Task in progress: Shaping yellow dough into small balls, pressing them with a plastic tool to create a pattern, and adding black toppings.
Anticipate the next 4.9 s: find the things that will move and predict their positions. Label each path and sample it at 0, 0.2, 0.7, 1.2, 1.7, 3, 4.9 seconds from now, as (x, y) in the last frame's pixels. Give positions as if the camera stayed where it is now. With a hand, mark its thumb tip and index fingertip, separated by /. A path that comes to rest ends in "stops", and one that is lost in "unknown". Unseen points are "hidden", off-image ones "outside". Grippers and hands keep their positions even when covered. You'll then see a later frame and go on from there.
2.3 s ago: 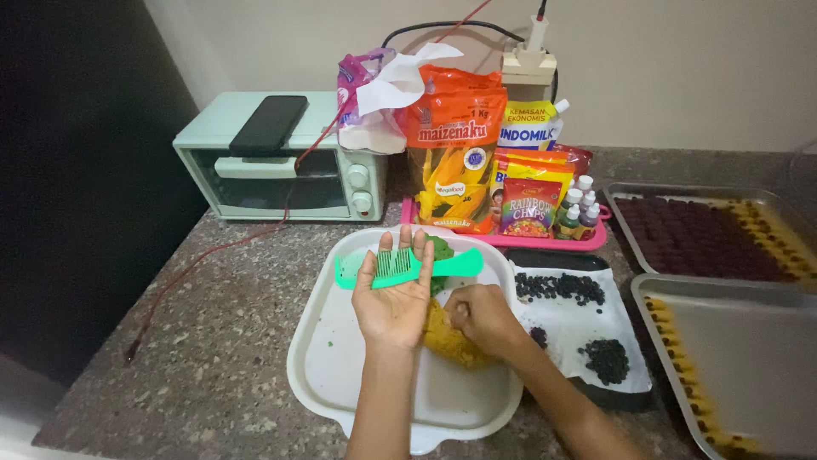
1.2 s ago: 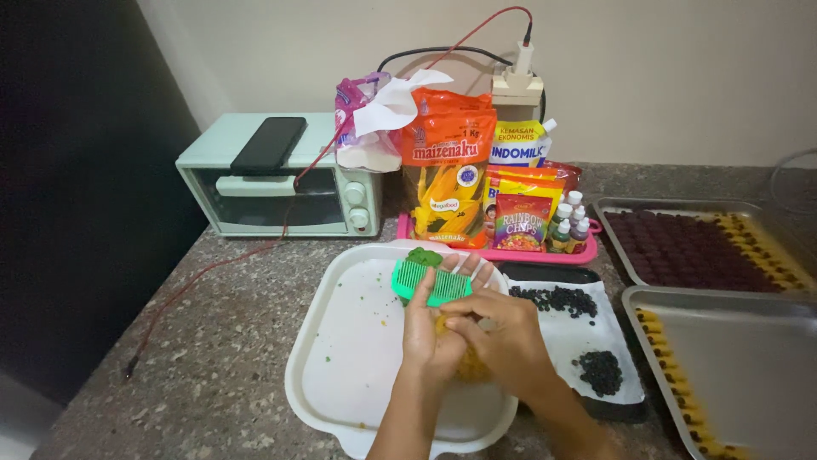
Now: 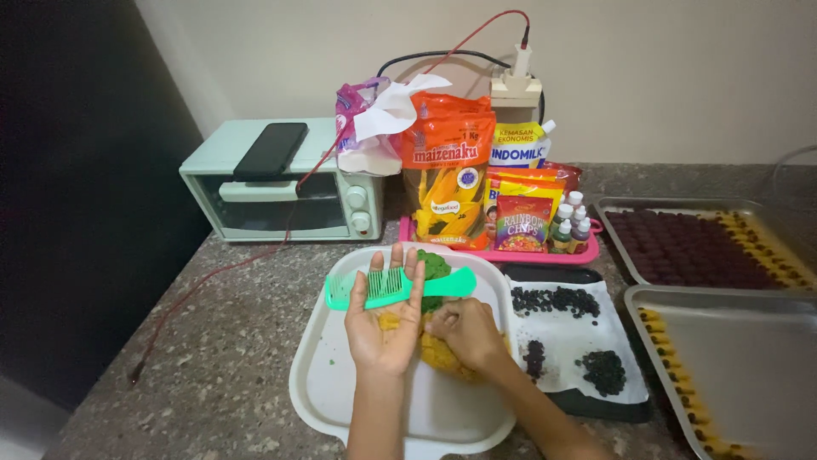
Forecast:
green plastic comb: (398, 286) (401, 286) (407, 287) (411, 288) (443, 294) (440, 298) (434, 302)
small yellow dough piece: (388, 322) (391, 321) (395, 321) (399, 322) (430, 329) (437, 338) hidden
left hand: (361, 273)/(379, 256) (363, 274)/(381, 256) (368, 273)/(385, 257) (375, 274)/(391, 259) (408, 276)/(428, 260) (409, 281)/(433, 271) (409, 277)/(453, 243)
right hand: (428, 326)/(431, 325) (433, 327)/(433, 328) (468, 329)/(459, 340) (461, 343)/(448, 343) (448, 319)/(443, 316) (446, 331)/(431, 332) (432, 276)/(428, 226)

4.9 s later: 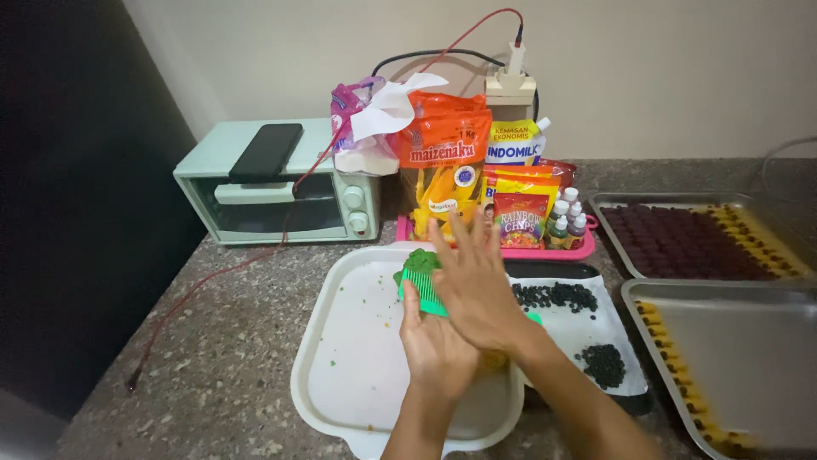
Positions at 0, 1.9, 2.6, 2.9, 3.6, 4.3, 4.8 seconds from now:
green plastic comb: (437, 299) (465, 302) (459, 305) (455, 297) (463, 305) (451, 303) (483, 321)
left hand: (411, 275)/(455, 240) (411, 280)/(447, 244) (412, 284)/(451, 245) (409, 283)/(438, 247) (419, 286)/(470, 257) (413, 283)/(457, 244) (456, 291)/(496, 248)
right hand: (434, 274)/(429, 223) (425, 266)/(425, 220) (432, 272)/(430, 228) (431, 296)/(432, 249) (437, 307)/(433, 248) (466, 286)/(461, 234) (479, 251)/(489, 213)

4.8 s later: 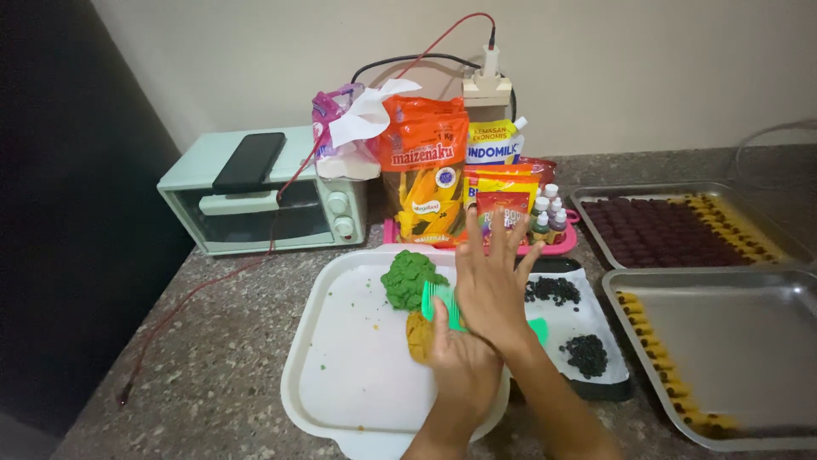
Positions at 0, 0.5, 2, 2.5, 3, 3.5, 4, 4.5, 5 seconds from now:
green plastic comb: (467, 316) (470, 314) (491, 325) (496, 332) (495, 331) (490, 328) (493, 328) (504, 336) (514, 340)
left hand: (439, 288)/(477, 245) (449, 294)/(491, 258) (464, 303)/(521, 278) (471, 302)/(496, 278) (470, 301)/(496, 281) (461, 301)/(488, 279) (465, 303)/(492, 279) (476, 304)/(504, 285) (484, 302)/(506, 288)
right hand: (462, 248)/(471, 211) (466, 249)/(474, 212) (483, 255)/(474, 241) (506, 257)/(489, 244) (498, 324)/(501, 309) (507, 331)/(498, 312) (498, 329)/(499, 305) (498, 328)/(500, 309) (621, 309)/(599, 308)

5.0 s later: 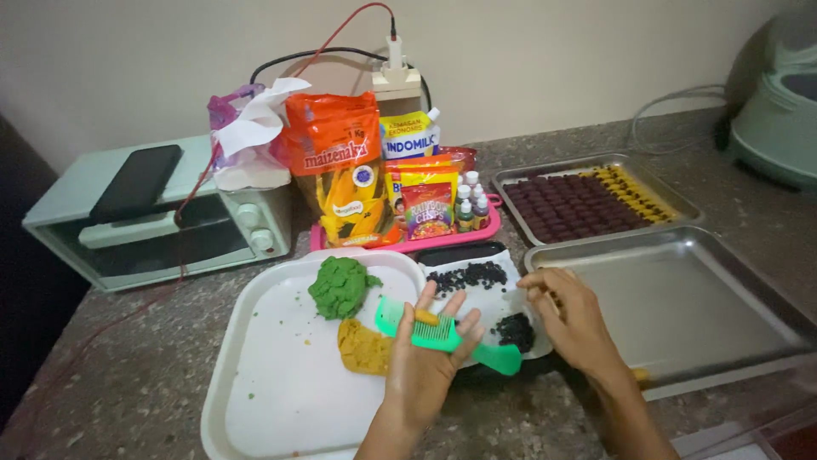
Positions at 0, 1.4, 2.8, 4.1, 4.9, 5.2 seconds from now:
green plastic comb: (443, 336) (459, 349) (454, 350) (452, 348) (442, 343) (443, 338)
small yellow dough piece: (426, 317) (444, 325) (440, 325) (438, 326) (431, 323) (427, 322)
left hand: (408, 303)/(431, 284) (432, 308)/(468, 294) (430, 306)/(457, 299) (424, 306)/(454, 300) (422, 307)/(443, 301) (417, 307)/(444, 293)
right hand: (536, 289)/(519, 291) (449, 312)/(448, 314) (503, 338)/(494, 338) (496, 344)/(491, 342) (443, 323)/(442, 323) (428, 330)/(428, 330)

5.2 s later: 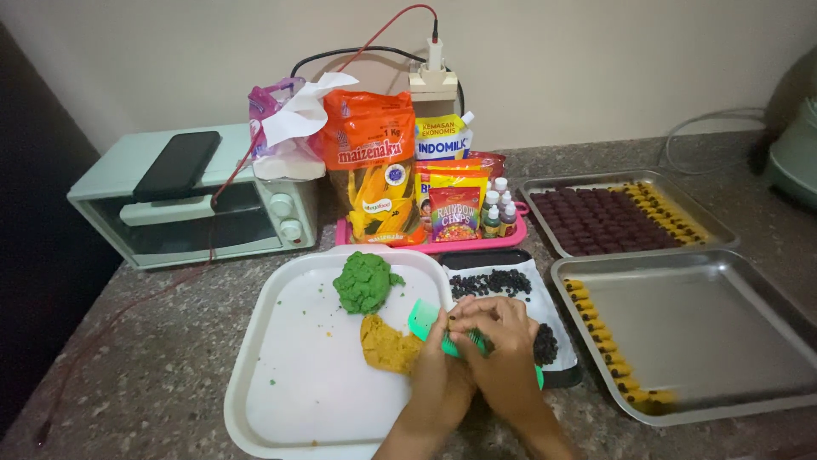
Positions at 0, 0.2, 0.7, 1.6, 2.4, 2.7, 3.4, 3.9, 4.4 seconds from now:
green plastic comb: (467, 341) (466, 340) (472, 342) (604, 370) (591, 380) (592, 378) (470, 303) (369, 295) (365, 298)
small yellow dough piece: (453, 323) (453, 322) (460, 324) (639, 329) (655, 380) (653, 382) hidden hidden hidden
left hand: (443, 308)/(471, 296) (442, 310)/(467, 297) (447, 311)/(471, 293) (574, 324)/(607, 324) (560, 327)/(602, 342) (560, 326)/(601, 340) (437, 271)/(470, 265) (328, 278)/(357, 259) (322, 285)/(348, 265)
right hand: (455, 332)/(455, 331) (455, 330)/(457, 321) (456, 328)/(455, 316) (649, 337)/(644, 326) (669, 374)/(655, 377) (664, 377)/(652, 378) (595, 347)/(584, 348) (425, 351)/(422, 350) (419, 377)/(414, 356)

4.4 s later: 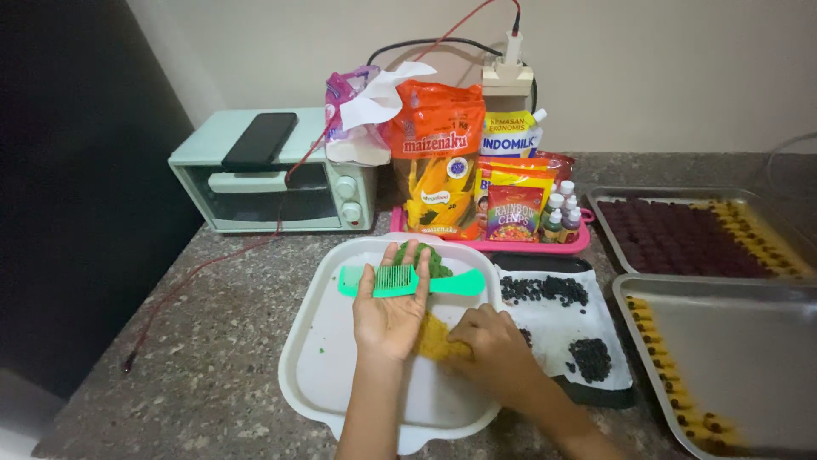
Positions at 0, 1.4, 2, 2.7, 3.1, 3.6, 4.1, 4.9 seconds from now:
right hand: (452, 365)/(450, 344) (462, 347)/(468, 352) (468, 341)/(475, 342) (468, 332)/(459, 333) (471, 332)/(461, 331) (475, 338)/(482, 348) (458, 324)/(453, 320) (452, 333)/(456, 338)

